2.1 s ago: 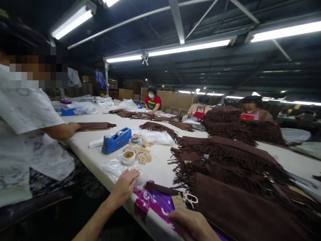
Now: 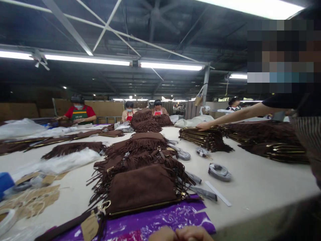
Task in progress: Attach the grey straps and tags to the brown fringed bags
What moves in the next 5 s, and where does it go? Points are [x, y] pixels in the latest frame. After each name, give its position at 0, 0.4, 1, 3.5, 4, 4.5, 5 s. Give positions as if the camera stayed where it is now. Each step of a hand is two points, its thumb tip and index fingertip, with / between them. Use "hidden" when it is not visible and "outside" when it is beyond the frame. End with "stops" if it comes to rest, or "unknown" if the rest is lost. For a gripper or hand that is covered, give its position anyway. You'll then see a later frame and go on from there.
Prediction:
brown fringed bag with paper tag: [142, 189] [146, 184] [144, 185] hidden hidden [146, 184] [149, 184]
coiled grey strap: [220, 173] [220, 173] [220, 173] [221, 171] [172, 150] [116, 172] [123, 175]

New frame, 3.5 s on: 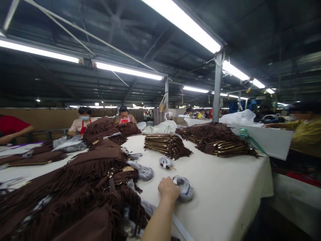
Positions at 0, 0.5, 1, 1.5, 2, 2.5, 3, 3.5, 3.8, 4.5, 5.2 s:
coiled grey strap: [183, 188] [109, 189] outside outside outside outside outside hidden hidden hidden hidden
left hand: [174, 186]/[170, 182] [113, 186]/[118, 172] outside outside outside outside outside unknown

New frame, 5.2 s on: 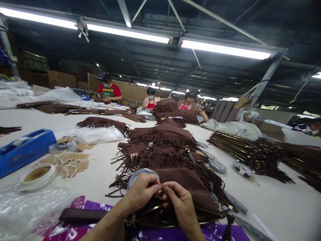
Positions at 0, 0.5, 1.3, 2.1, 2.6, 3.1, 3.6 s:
brown fringed bag with paper tag: [181, 193] [180, 192] [181, 192] [173, 191] [174, 189] [166, 187] [168, 194]
coiled grey strap: [142, 179] [142, 179] [143, 182] [165, 191] [188, 226] hidden hidden
left hand: [159, 188]/[159, 194] [158, 189]/[157, 194] [160, 190]/[158, 197] [146, 211]/[155, 207] [150, 184]/[156, 186] [149, 219]/[154, 225] outside
right hand: [165, 186]/[162, 189] [164, 186]/[161, 189] [165, 193]/[157, 192] [173, 206]/[176, 195] [191, 212]/[189, 225] [189, 211]/[181, 204] [233, 215]/[215, 200]

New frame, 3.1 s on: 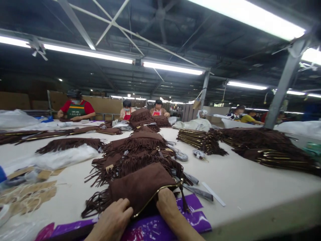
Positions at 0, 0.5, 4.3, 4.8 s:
brown fringed bag with paper tag: [142, 187] [143, 191] [79, 146] [79, 146]
brown fringed bag: hidden hidden [148, 176] [141, 176]
left hand: [125, 217]/[130, 221] [159, 219]/[162, 230] [127, 186]/[129, 187] [116, 181]/[116, 184]
right hand: [159, 199]/[154, 196] [188, 189]/[178, 183] [171, 200]/[164, 191] [165, 182]/[160, 179]

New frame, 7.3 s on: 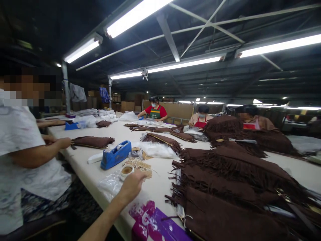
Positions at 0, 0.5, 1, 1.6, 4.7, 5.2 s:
left hand: [141, 178]/[148, 180] [140, 197]/[144, 193] [142, 193]/[147, 193] [144, 198]/[150, 194] unknown

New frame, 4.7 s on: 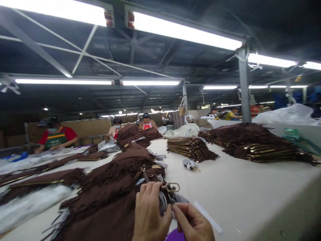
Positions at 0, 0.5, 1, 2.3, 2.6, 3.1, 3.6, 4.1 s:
brown fringed bag: [108, 218] [108, 218] [108, 218] [110, 229] [111, 229] [110, 229] [108, 231] [113, 230]
coiled grey strap: [168, 202] outside outside outside outside outside outside hidden
left hand: [165, 205]/[164, 187] outside/[132, 231] outside [76, 235]/outside [76, 235]/outside outside/[72, 237] outside outside

